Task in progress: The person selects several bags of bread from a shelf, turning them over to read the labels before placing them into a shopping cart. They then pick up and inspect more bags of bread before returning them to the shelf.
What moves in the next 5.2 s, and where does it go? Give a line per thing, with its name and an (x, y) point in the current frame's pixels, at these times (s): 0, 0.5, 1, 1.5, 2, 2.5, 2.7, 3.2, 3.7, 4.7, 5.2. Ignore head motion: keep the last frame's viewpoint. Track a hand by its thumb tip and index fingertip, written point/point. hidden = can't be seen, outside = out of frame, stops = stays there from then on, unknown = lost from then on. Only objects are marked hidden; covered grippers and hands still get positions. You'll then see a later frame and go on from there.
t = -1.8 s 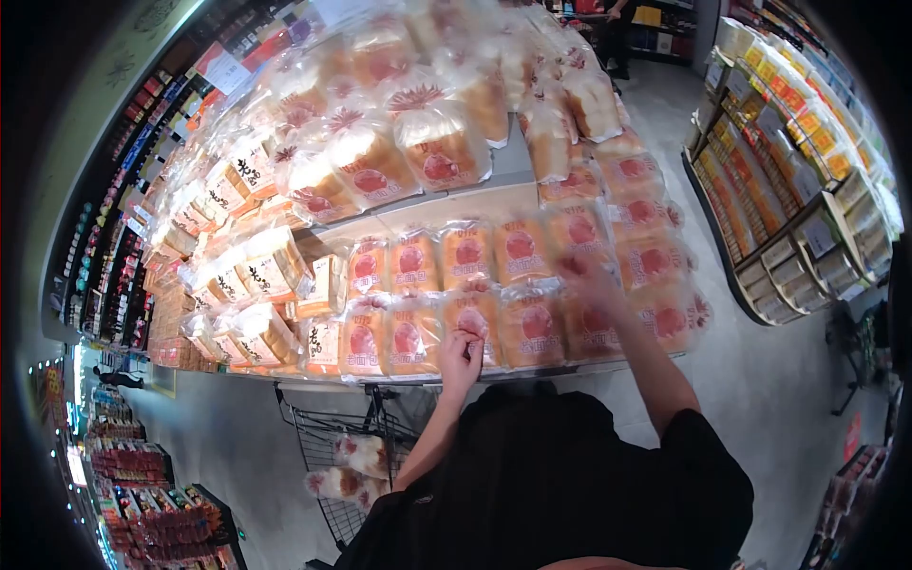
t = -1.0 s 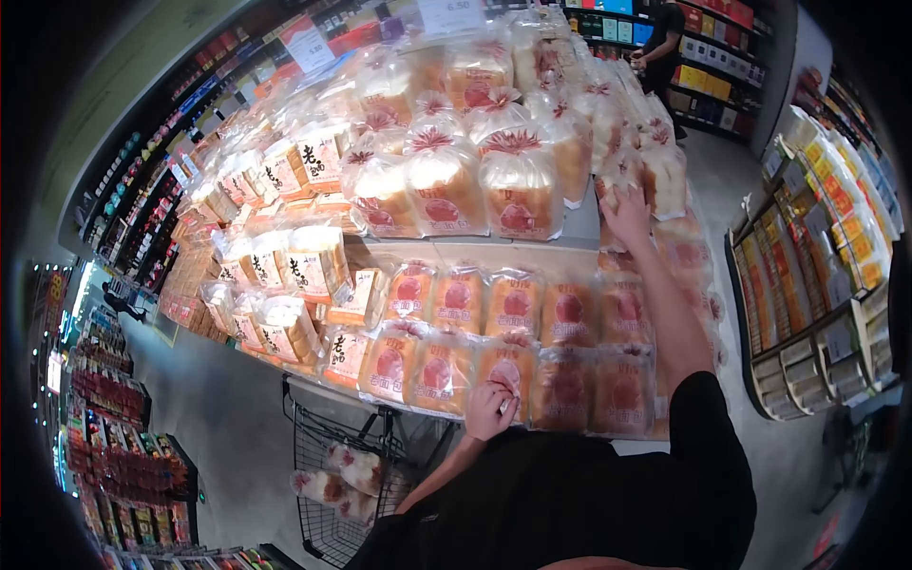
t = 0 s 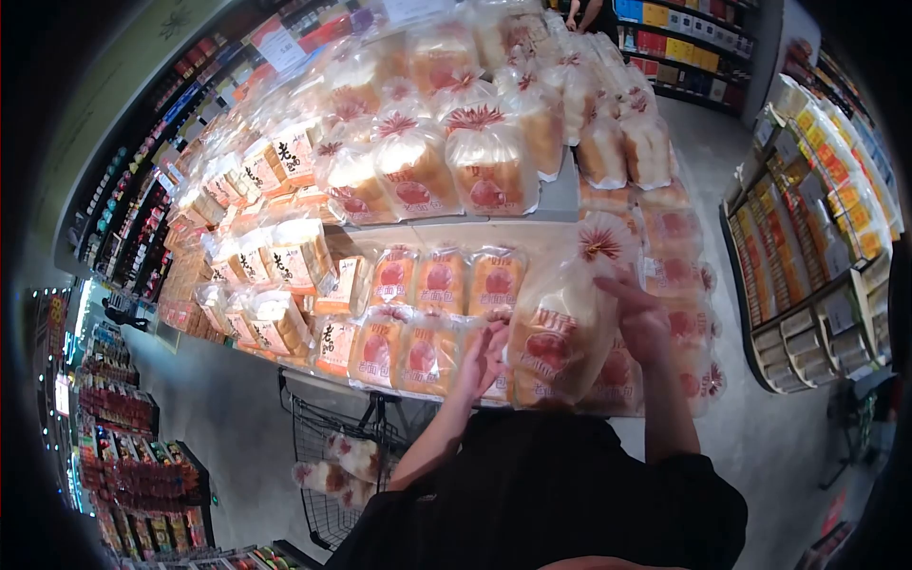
clear bag of bread with red print: (561, 328) (551, 354) (554, 348) (544, 348) (530, 337) (536, 330) (537, 330) (546, 327) stops
left hand: (481, 334)/(501, 324) (514, 347)/(544, 355) (511, 349)/(510, 348) (525, 347)/(516, 327) (511, 328)/(505, 321) (540, 355)/(518, 315) (539, 354)/(519, 315) (541, 361)/(522, 308) (543, 357)/(525, 312) stops
right hand: (625, 324)/(599, 280) (593, 322)/(582, 305) (585, 308)/(563, 306) (570, 305)/(536, 305) (572, 319)/(545, 314) (570, 319)/(545, 316) stops

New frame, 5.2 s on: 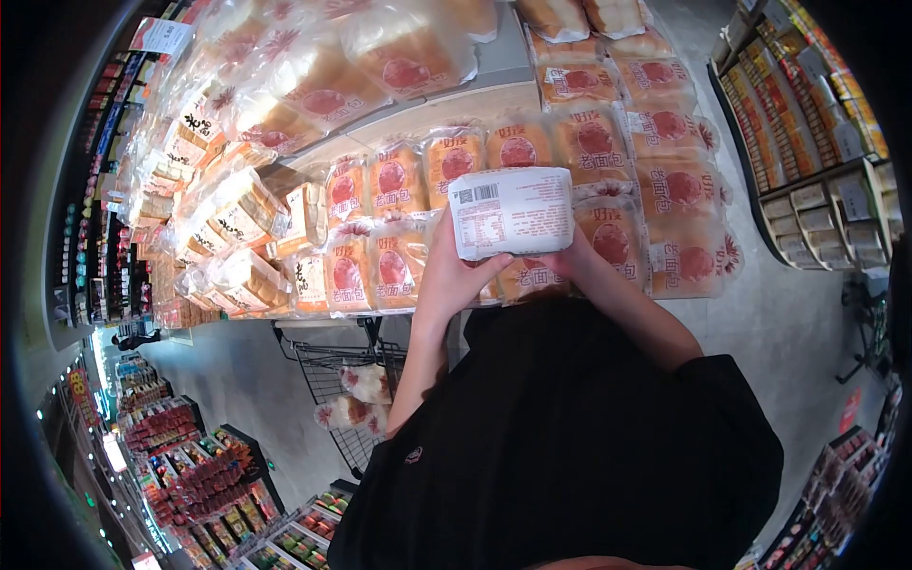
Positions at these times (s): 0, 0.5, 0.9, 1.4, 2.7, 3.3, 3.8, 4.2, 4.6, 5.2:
clear bag of bread with red print: (512, 214) (512, 214) (510, 215) (510, 215) (510, 216) (509, 217) (532, 221) (519, 231) (531, 255) (375, 357)
right hand: (546, 200)/(516, 200) (549, 200)/(518, 201) (548, 199)/(517, 201) (547, 201)/(516, 202) (548, 201)/(516, 201) (548, 200)/(517, 203) (547, 161)/(557, 144) (534, 216)/(522, 170) (525, 249)/(511, 203) (405, 359)/(380, 328)

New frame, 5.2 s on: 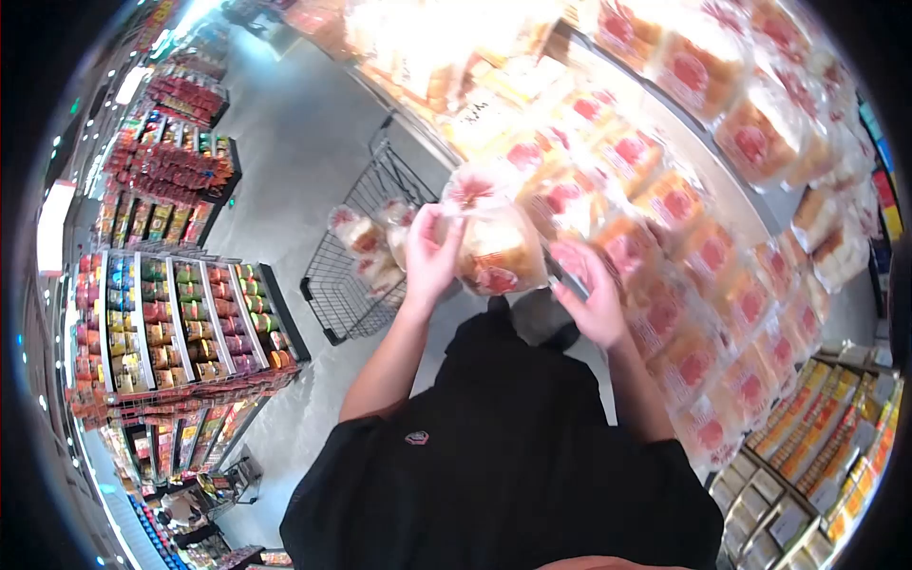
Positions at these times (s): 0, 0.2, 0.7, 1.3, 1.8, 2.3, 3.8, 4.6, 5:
clear bag of bread with red print: (496, 242) (414, 211) (376, 179) (388, 210) stops
left hand: (462, 219)/(457, 215) (371, 193)/(368, 192) (338, 169)/(335, 170) (359, 211)/(352, 201) (405, 287)/(412, 277) (415, 274)/(415, 274) (416, 278)/(419, 265) (425, 277)/(418, 268) (423, 278)/(418, 267)
right hand: (557, 286)/(565, 243) (518, 288)/(522, 261) (459, 290)/(477, 272) (466, 304)/(487, 296) (527, 395)/(530, 403) (524, 353)/(530, 358) (535, 367)/(537, 376) (544, 377)/(546, 389) (546, 374)/(545, 384)

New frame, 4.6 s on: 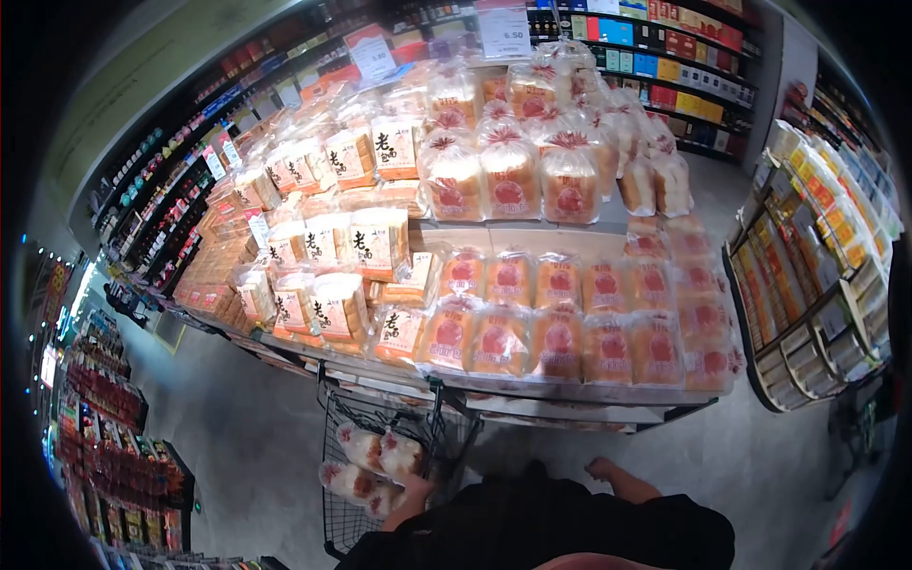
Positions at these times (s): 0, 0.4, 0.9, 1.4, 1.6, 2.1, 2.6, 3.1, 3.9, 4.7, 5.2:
clear bag of bread with red print: (400, 455) (400, 455) (400, 455) (393, 453) (398, 452) (382, 453) (413, 434) (497, 414) (582, 384) (588, 321) (602, 306)
left hand: (435, 476)/(423, 474) (434, 477)/(422, 474) (424, 479)/(423, 485) (387, 463)/(376, 460) (395, 452)/(383, 449) (368, 459)/(364, 450) (360, 420)/(365, 401) (462, 333)/(488, 338) (550, 367)/(579, 373) (556, 291)/(583, 304) (573, 278)/(599, 287)
right hand: (582, 469)/(590, 476) (581, 466)/(587, 473) (556, 479)/(561, 480) (524, 478)/(531, 477) (525, 480)/(531, 478) (539, 486)/(547, 482) (444, 441)/(439, 403) (520, 424)/(505, 410) (641, 367)/(625, 352) (636, 290)/(616, 282) (647, 269)/(628, 265)

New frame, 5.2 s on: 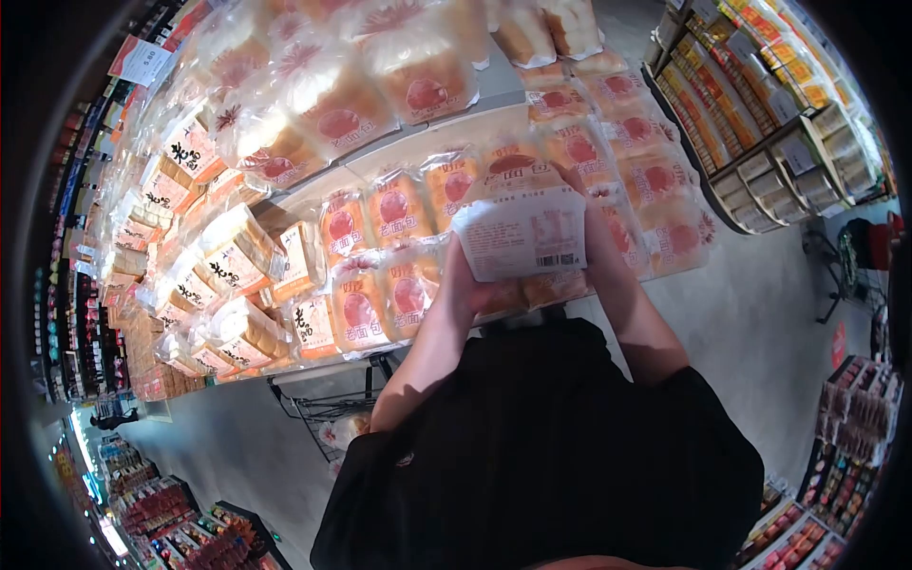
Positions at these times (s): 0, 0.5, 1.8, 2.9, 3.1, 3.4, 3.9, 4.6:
clear bag of bread with red print: (520, 221) (536, 205) (533, 185) (600, 119) (591, 73) (543, 39) (539, 47) (543, 47)
left hand: (464, 213)/(506, 209) (479, 197)/(518, 198) (534, 218)/(476, 185) (615, 100)/(602, 89) (621, 77)/(597, 48) (564, 55)/(533, 18) (543, 62)/(522, 30) (562, 83)/(532, 50)
right hand: (572, 169)/(541, 165) (586, 147)/(549, 149) (610, 197)/(576, 196) (627, 128)/(602, 125) (611, 80)/(585, 78) (564, 58)/(544, 56) (561, 61)/(547, 56) (570, 59)/(558, 58)

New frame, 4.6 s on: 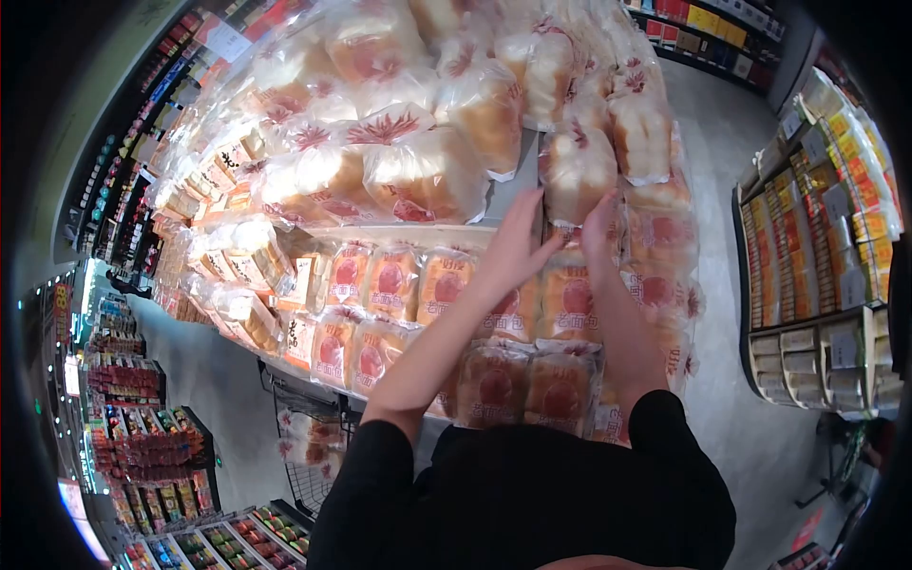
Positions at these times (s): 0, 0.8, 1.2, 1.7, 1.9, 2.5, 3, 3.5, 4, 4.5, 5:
clear bag of bread with red print: (312, 429) (312, 429) (312, 429) (312, 429) (303, 429) (321, 429) (270, 434) (396, 369) (468, 379) (480, 349) (482, 351)
left hand: (558, 240)/(539, 191) (436, 362)/(430, 342) (390, 374)/(385, 365) (312, 423)/(312, 423) (290, 425)/(284, 428) (287, 417)/(287, 423) (235, 430)/(238, 436) (301, 397)/(298, 399) (398, 391)/(410, 385) (436, 392)/(435, 345) (400, 372)/(429, 365)
right hand: (615, 190)/(609, 180) (634, 170)/(624, 159) (620, 226)/(610, 221) (407, 386)/(406, 400) (379, 400)/(378, 408) (362, 421)/(367, 418) (366, 422)/(369, 415) (409, 416)/(434, 354) (469, 421)/(490, 362) (459, 401)/(482, 348) (479, 391)/(468, 368)

